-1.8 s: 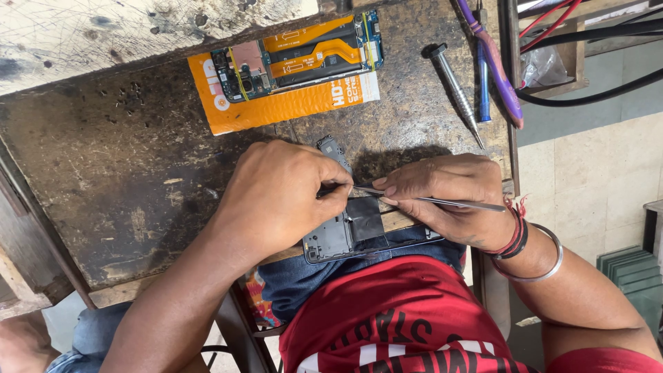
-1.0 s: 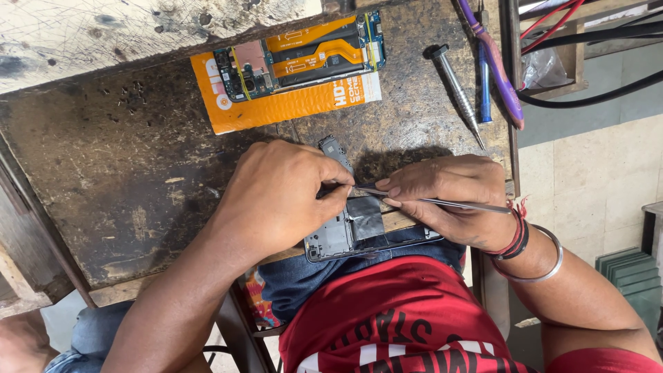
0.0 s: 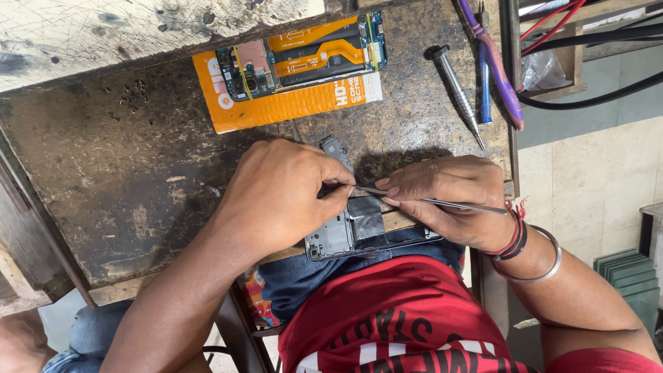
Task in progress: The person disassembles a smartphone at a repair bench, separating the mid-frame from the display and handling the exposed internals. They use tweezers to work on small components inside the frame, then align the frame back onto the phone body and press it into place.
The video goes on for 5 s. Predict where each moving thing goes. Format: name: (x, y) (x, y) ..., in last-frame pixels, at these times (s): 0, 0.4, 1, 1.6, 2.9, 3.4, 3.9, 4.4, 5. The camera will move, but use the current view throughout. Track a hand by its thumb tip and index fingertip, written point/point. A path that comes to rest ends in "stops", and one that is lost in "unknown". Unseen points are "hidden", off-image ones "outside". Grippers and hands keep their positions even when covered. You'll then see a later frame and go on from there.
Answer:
metal tweezers: (434, 202) (433, 201) (434, 202) (433, 204) (429, 114) (423, 119) stops
black phone mid-frame: (373, 225) (372, 225) (373, 225) (372, 226) (377, 215) (378, 209) (381, 213) (382, 213) (375, 215)
small steel blade: hidden hidden hidden hidden hidden outside outside outside (375, 178)
left hand: (343, 196)/(348, 186) (344, 196)/(347, 186) (342, 195)/(348, 187) (342, 195)/(348, 187) (350, 186)/(350, 182) (350, 181)/(355, 176) (351, 187)/(355, 185) (353, 182)/(357, 181) (352, 181)/(354, 180)
right hand: (394, 202)/(399, 196) (393, 204)/(399, 197) (392, 206)/(399, 196) (392, 206)/(398, 197) (438, 145)/(454, 122) outside outside (388, 3)/outside (406, 188)/(393, 174)

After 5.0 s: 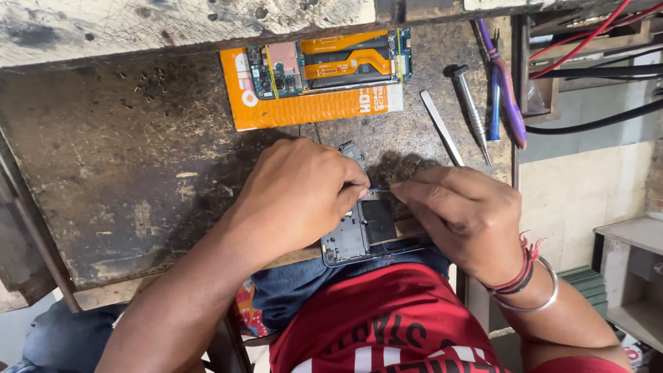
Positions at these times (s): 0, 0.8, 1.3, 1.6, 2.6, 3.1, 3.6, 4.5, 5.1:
small steel blade: (385, 189) (376, 192) stops
right hand: (412, 200)/(402, 186) (402, 208)/(389, 192) (403, 211)/(387, 191) (403, 214)/(385, 192) (400, 221)/(378, 189) (403, 228)/(378, 190) (399, 217)/(385, 186) (405, 204)/(385, 185) (403, 210)/(385, 187)

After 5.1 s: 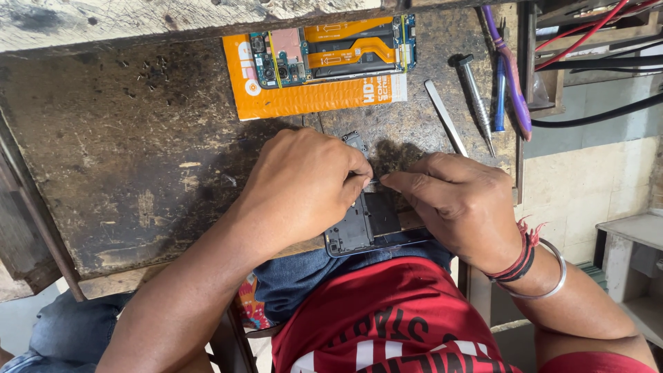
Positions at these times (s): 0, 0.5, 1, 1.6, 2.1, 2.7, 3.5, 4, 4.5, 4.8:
small steel blade: (376, 181) (377, 181) (377, 181) (373, 181) (381, 181) (387, 178) (390, 178) (390, 178) (389, 178) (423, 148)
right hand: (407, 202)/(388, 178) (409, 200)/(389, 178) (411, 198)/(387, 179) (408, 199)/(386, 180) (408, 209)/(393, 181) (421, 190)/(403, 173) (423, 191)/(404, 174) (425, 193)/(403, 174) (425, 192)/(405, 174) (438, 150)/(438, 140)

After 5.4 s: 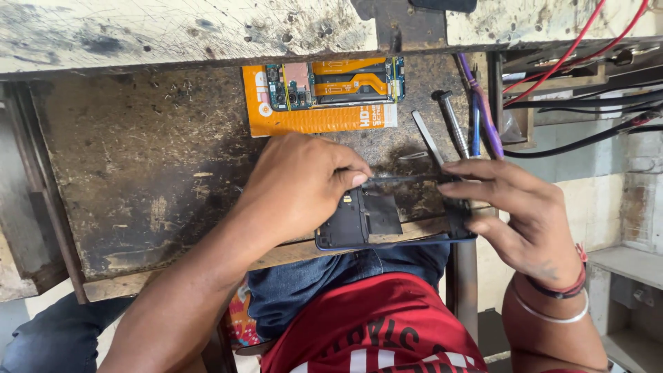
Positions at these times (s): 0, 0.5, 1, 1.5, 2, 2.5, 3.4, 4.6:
black phone mid-frame: (392, 211) (380, 205) (357, 204) stops
phone body with orange flex cables: (335, 84) (335, 84) (334, 81) (331, 79) (335, 95) (359, 125) (302, 102) (339, 123)
yellow rubber band: (286, 88) (286, 88) (290, 99) (294, 110) (298, 120) (315, 139) (260, 50) (342, 42)
yellow rubber band: (394, 80) (394, 80) (394, 80) (394, 80) hidden hidden (363, 188) (434, 151)
orange screen packet: (321, 112) (321, 112) (321, 112) (333, 112) (340, 132) (321, 110) stops
left hand: (361, 177)/(366, 174) (355, 167)/(356, 161) (316, 118)/(306, 86) (319, 118)/(283, 59) (323, 142)/(307, 65) (343, 169)/(342, 72) (350, 145)/(346, 83) (338, 135)/(382, 107)
right hand: (459, 221)/(451, 187) (443, 207)/(439, 200) (425, 218)/(411, 201) (419, 146)/(428, 98) (373, 134)/(385, 50) (396, 161)/(405, 73) (373, 202)/(377, 174) (416, 152)/(423, 133)

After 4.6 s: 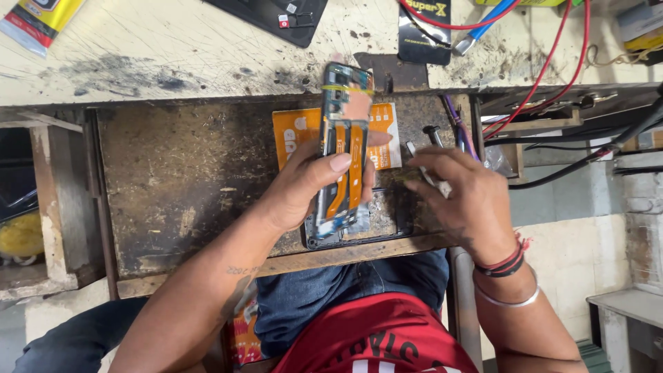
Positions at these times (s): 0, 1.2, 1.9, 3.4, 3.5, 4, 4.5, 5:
black phone mid-frame: (366, 220) (366, 220) (366, 220) (366, 220) (366, 220) (355, 215) (373, 214) (392, 210)
phone body with orange flex cables: (344, 151) (358, 187) (358, 185) (296, 108) (297, 107) (303, 111) (297, 101) (309, 105)
yellow rubber band: (347, 89) (398, 145) (436, 131) (442, 175) stops
yellow rubber band: (425, 178) hidden hidden (423, 154) stops
left hand: (343, 159)/(380, 140) (375, 186)/(390, 152) (359, 187)/(387, 178) (295, 133)/(302, 68) (294, 133)/(300, 69) (297, 138)/(303, 71) (292, 130)/(299, 66) (301, 134)/(311, 61)
right hand: (410, 180)/(416, 163) (411, 154)/(415, 152) (443, 126)/(443, 124) (397, 232)/(401, 210) (398, 247)/(394, 230) (402, 255)/(389, 232) (443, 227)/(432, 217) (459, 214)/(469, 205)

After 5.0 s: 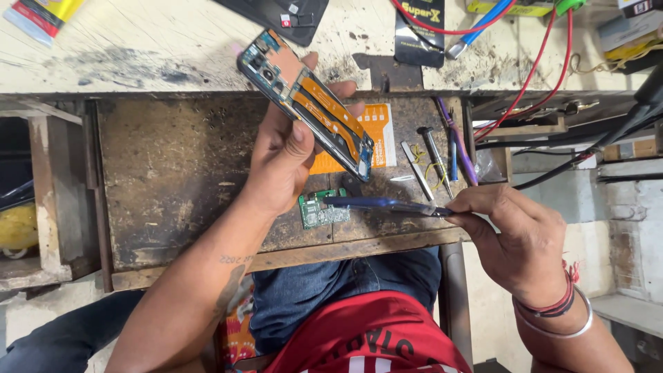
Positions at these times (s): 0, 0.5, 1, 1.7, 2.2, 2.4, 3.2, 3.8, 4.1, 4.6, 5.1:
black phone mid-frame: (387, 205) (396, 160) (368, 112) (353, 113) (351, 115) (350, 119) (336, 114) (339, 118) stops
phone body with orange flex cables: (308, 104) (325, 104) (354, 125) (349, 124) (349, 126) (349, 127) (343, 121) stops
left hand: (300, 131)/(310, 62) (318, 143)/(337, 71) (334, 151)/(355, 118) (333, 161)/(360, 91) (347, 157)/(360, 88) (347, 155)/(359, 82) (347, 155)/(349, 83) (344, 160)/(345, 71) (345, 158)/(345, 70) (341, 160)/(340, 67) (345, 156)/(343, 67)
right hand: (452, 212)/(461, 204) (453, 181)/(454, 170) (428, 129)/(420, 120) (408, 122)/(400, 115) (404, 124)/(399, 108) (398, 128)/(396, 110) (381, 188)/(381, 159) (380, 183)/(379, 157) (384, 180)/(384, 155) (381, 184)/(381, 158) (379, 182)/(374, 157)

